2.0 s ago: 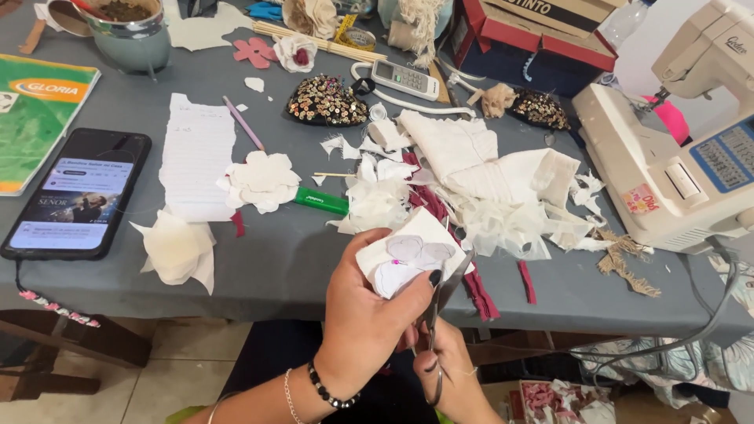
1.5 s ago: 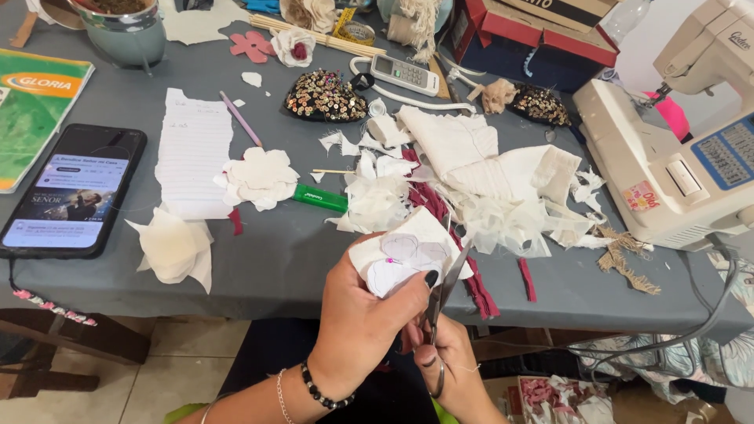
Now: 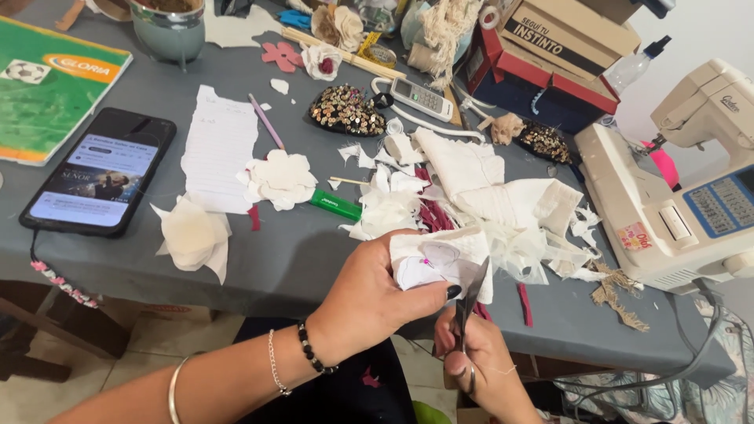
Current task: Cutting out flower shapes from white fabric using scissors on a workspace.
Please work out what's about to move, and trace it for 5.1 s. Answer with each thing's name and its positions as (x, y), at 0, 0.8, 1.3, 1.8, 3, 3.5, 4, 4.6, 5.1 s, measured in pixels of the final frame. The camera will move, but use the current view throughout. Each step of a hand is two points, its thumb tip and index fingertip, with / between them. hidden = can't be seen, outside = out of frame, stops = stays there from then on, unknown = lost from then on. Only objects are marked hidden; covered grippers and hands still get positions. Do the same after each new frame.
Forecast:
white fabric with paper flower template: (436, 260) (438, 267) (432, 271) (435, 308) (441, 316) (427, 304) (421, 305) (428, 283) (413, 272)
metal scissors: (461, 324) (458, 325) (457, 331) (458, 337) (454, 325) (450, 333) (453, 335) (451, 338) (443, 329)
left hand: (438, 287)/(435, 267) (423, 298)/(422, 260) (428, 305)/(421, 251) (441, 298)/(431, 298) (447, 291)/(433, 308) (441, 288)/(421, 303) (439, 293)/(395, 300) (418, 303)/(426, 280) (436, 283)/(440, 283)
right hand: (456, 351)/(453, 353) (447, 367)/(464, 363) (445, 367)/(470, 367) (456, 373)/(456, 381) (429, 360)/(433, 380) (432, 369)/(445, 378) (440, 372)/(452, 372) (438, 351)/(434, 369) (426, 360)/(424, 370)

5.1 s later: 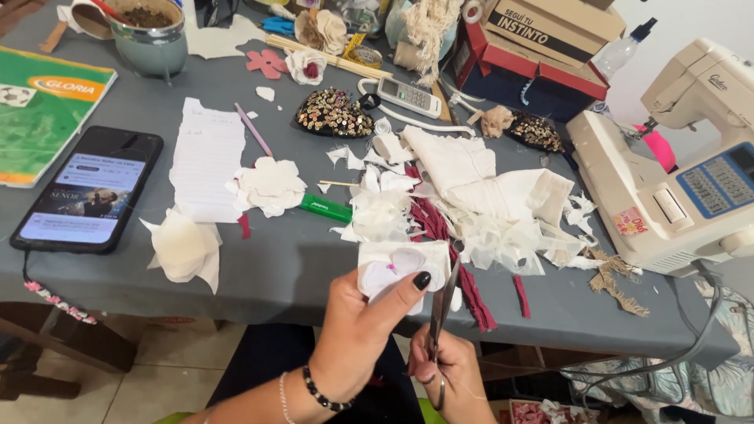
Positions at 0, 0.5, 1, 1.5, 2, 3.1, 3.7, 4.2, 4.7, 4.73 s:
white fabric with paper flower template: (401, 270) (400, 273) (413, 258) (425, 255) (419, 271) (427, 288) (420, 277) (409, 251) (413, 294) (411, 296)
metal scissors: (437, 324) (439, 321) (451, 321) (453, 316) (454, 317) (444, 317) (452, 308) (460, 287) (493, 263) (490, 265)
left hand: (424, 279)/(429, 278) (416, 288)/(411, 298) (416, 285)/(384, 292) (411, 281)/(361, 244) (435, 297)/(425, 293) (431, 276)/(430, 271) (424, 267)/(426, 260) (416, 244)/(421, 248) (423, 297)/(418, 276) (423, 300)/(419, 273)
right hand: (420, 356)/(422, 366) (428, 359)/(432, 364) (433, 361)/(453, 354) (438, 363)/(464, 357) (431, 354)/(445, 364) (428, 343)/(436, 360) (433, 334)/(451, 351) (441, 323)/(455, 342) (447, 298)/(440, 286) (439, 301)/(438, 289)

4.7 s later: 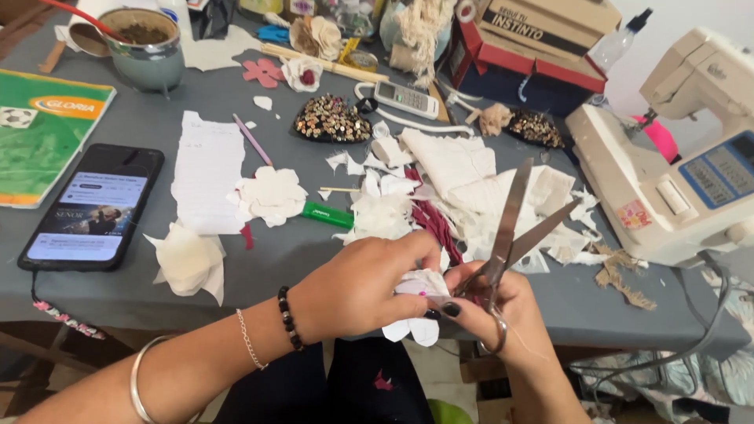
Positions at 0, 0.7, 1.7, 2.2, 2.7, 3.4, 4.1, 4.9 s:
white fabric with paper flower template: (419, 299) (434, 265) (431, 260) (426, 258) (432, 266) (427, 272) (431, 290) (435, 291)
metal scissors: (497, 265) (513, 280) (446, 314) (442, 323) (443, 329) (450, 323) stops
left hand: (431, 303)/(426, 276) (431, 286)/(428, 261) (422, 281)/(427, 245) (408, 279)/(403, 243) (403, 281)/(411, 243) (429, 294)/(425, 260) (431, 283)/(429, 281) (433, 280)/(434, 274)
right hand: (448, 303)/(446, 291) (459, 288)/(461, 292) (438, 350)/(438, 357) (430, 356)/(444, 366) (435, 366)/(450, 373) (431, 350)/(441, 364) (441, 354)/(431, 364) (436, 345)/(438, 361)

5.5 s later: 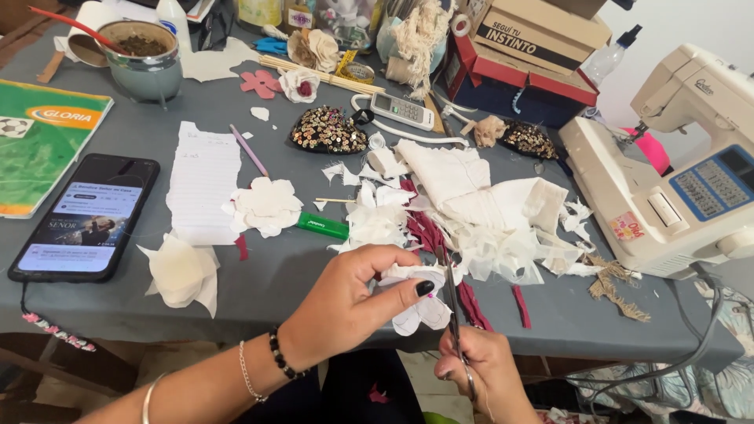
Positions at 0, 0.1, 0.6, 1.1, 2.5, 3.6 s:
metal scissors: (455, 323) (453, 318) (449, 315) (452, 310) (452, 305) (473, 277)
left hand: (421, 285)/(423, 272) (420, 282)/(423, 272) (420, 292)/(420, 293) (414, 278)/(416, 271) (424, 275)/(431, 262) (420, 304)/(413, 299)
right hand: (433, 349)/(453, 368) (437, 349)/(452, 364) (444, 351)/(455, 357) (441, 341)/(457, 352) (451, 342)/(451, 350) (439, 315)/(434, 297)

